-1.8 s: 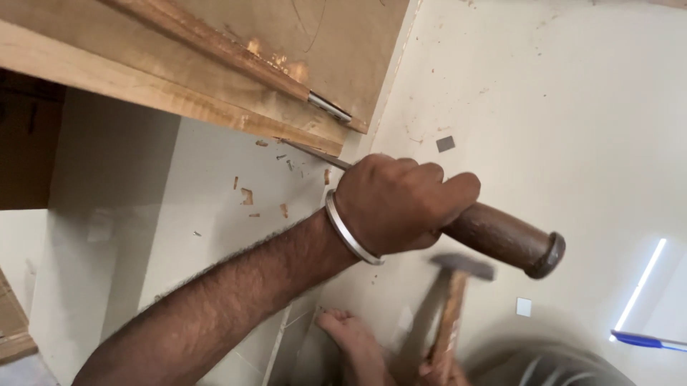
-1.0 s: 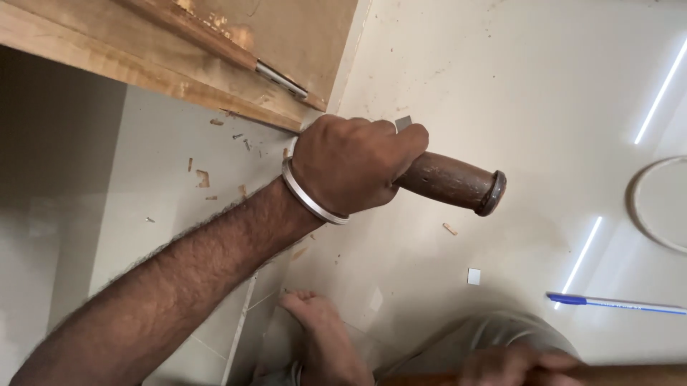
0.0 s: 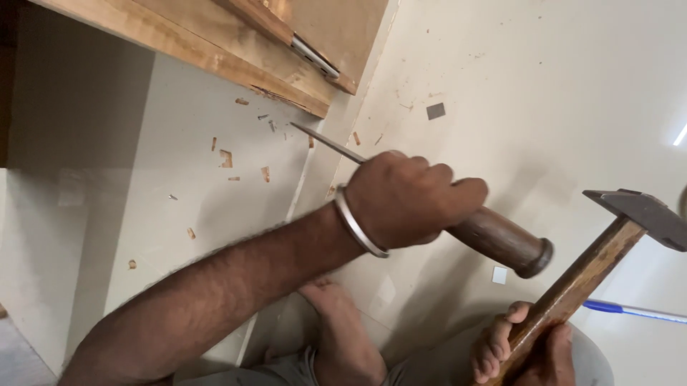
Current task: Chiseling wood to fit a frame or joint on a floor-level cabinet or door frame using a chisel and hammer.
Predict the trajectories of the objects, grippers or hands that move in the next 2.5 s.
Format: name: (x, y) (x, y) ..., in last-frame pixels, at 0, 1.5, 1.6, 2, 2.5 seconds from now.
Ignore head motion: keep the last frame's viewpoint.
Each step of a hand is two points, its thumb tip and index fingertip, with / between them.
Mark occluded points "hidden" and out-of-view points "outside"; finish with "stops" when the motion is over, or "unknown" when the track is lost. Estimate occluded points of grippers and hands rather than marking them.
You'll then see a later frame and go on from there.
wood-handled chisel: (429, 204) (316, 238) stops
wood-handled hammer: (580, 281) (531, 274) (535, 274) (540, 276) (526, 275)
left hand: (455, 192)/(449, 195) (339, 285)/(322, 300) (337, 287)/(320, 300) (337, 290)/(319, 302) (338, 295)/(318, 301)
right hand: (575, 329)/(518, 315) (518, 319)/(497, 297) (518, 320)/(498, 299) (528, 325)/(500, 318) (514, 326)/(487, 316)

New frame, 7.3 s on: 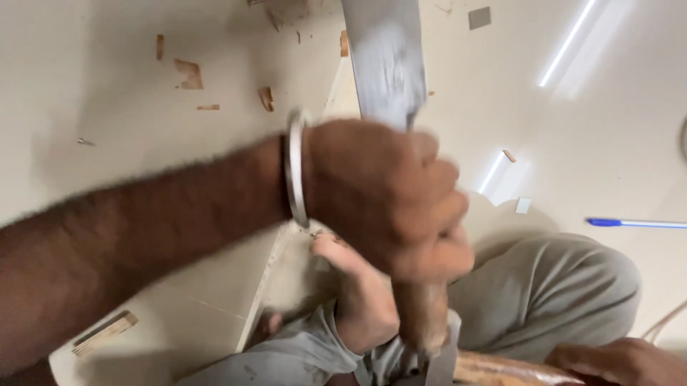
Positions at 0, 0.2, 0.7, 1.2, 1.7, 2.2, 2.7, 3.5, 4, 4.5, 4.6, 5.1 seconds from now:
wood-handled chisel: (399, 150) (403, 187) (444, 114) (500, 101) (499, 75) (515, 54) (488, 63) (505, 62) (437, 137) (453, 118) (453, 119) (439, 119)
wood-handled hammer: (505, 372) (501, 313) (488, 267) (442, 246) (415, 237) stops
left hand: (452, 242)/(409, 220) (431, 261)/(416, 239) (504, 141)/(500, 102) (543, 97)/(523, 87) (571, 50)/(563, 29) (576, 39)/(559, 45) (592, 39)/(554, 46) (579, 49)/(549, 47) (572, 121)/(525, 82) (565, 106)/(527, 77) (564, 100)/(528, 75) (550, 68)/(526, 72)
right hand: (620, 368)/(605, 352) (532, 344)/(527, 335) (501, 306)/(503, 293) (453, 288)/(452, 256) (519, 124)/(501, 92) (597, 107)/(521, 83) (529, 17)/(503, 37) unknown

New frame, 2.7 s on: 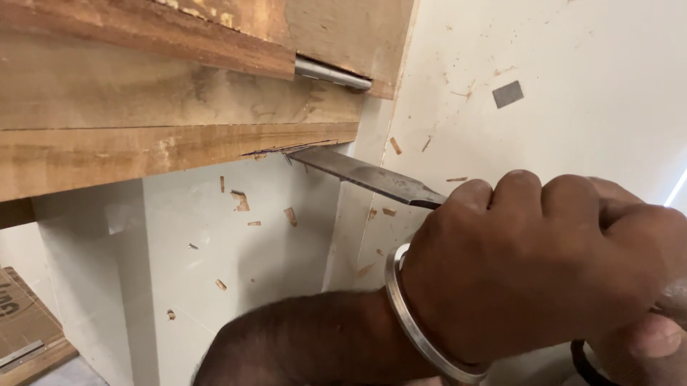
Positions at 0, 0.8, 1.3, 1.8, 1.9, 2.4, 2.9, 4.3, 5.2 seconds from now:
wood-handled chisel: (505, 231) (499, 262) (483, 269) (486, 268) (487, 267) (475, 258) (545, 276) (541, 266) (554, 260)
wood-handled hammer: (471, 376) (471, 376) (471, 376) (471, 376) (471, 376) (471, 376) (457, 339) outside hidden
left hand: (647, 237)/(585, 236) (621, 254)/(567, 246) (631, 347)/(544, 277) (622, 317)/(541, 276) (618, 308)/(542, 275) (587, 260)/(537, 271) (636, 259)/(577, 272) (603, 253)/(606, 259) (615, 231)/(622, 238)

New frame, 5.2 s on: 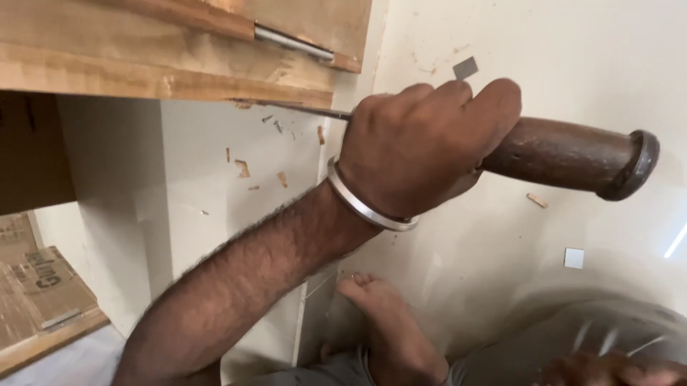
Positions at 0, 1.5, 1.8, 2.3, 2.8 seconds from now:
wood-handled chisel: (451, 137) (449, 183) (443, 175) stops
wood-handled hammer: hidden outside outside (686, 266) (676, 253)
left hand: (489, 111)/(484, 109) (507, 170)/(478, 178) (506, 169)/(475, 173) (496, 167)/(471, 171) (493, 159)/(471, 169)
right hand: (358, 319)/(339, 290) (631, 326)/(609, 321) (638, 335)/(615, 327) (627, 336)/(609, 331) (588, 326)/(584, 320)

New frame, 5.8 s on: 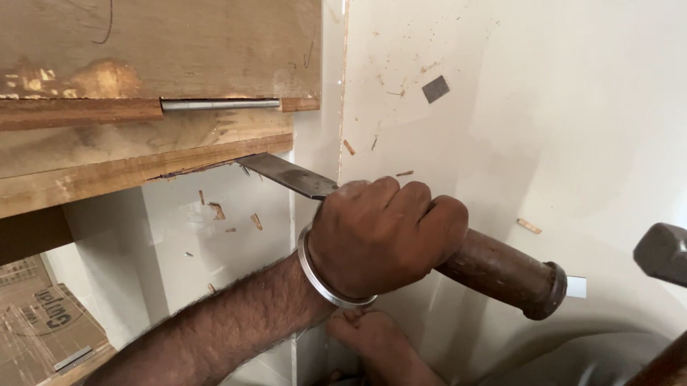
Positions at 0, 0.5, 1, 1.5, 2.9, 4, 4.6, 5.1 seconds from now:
wood-handled chisel: (397, 231) (396, 224) (402, 237) (407, 236) (409, 229) (408, 226) (412, 219) (411, 218)
wood-handled hammer: hidden (663, 349) (674, 349) (685, 350) hidden outside (664, 341) (611, 340)
left hand: (441, 206)/(419, 227) (440, 206)/(422, 223) (448, 216)/(426, 235) (450, 214)/(432, 228) (448, 209)/(429, 230) (448, 207)/(434, 225) (448, 201)/(436, 216) (450, 199)/(435, 215)

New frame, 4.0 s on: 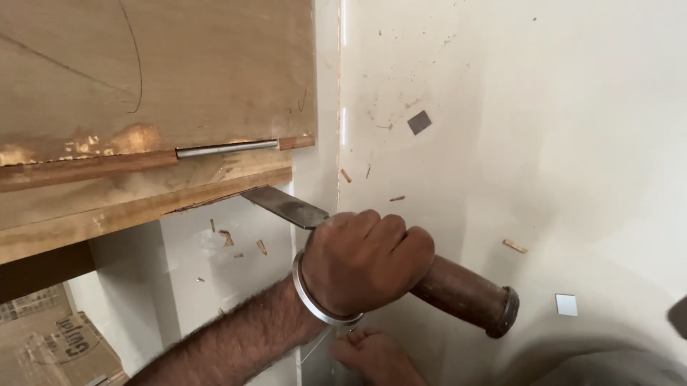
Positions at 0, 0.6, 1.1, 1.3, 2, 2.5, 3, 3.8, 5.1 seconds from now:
wood-handled chisel: (376, 255) (379, 249) (378, 248) (380, 249) (385, 251) (360, 237) (370, 385) outside (504, 316)
wood-handled hammer: (678, 320) (655, 364) (604, 362) (597, 358) (573, 345) (558, 337) (579, 333) (534, 248) (534, 248)
left hand: (411, 238)/(396, 254) (411, 232)/(398, 247) (412, 231)/(397, 245) (418, 232)/(400, 247) (414, 234)/(404, 247) (398, 222)/(388, 236) outside outside (266, 124)/(223, 126)
right hand: (348, 359)/(354, 355) (338, 353)/(350, 358) (336, 354)/(350, 359) (339, 353)/(350, 360) (342, 364)/(343, 350) (429, 384)/(422, 380) outside outside outside/(545, 358)

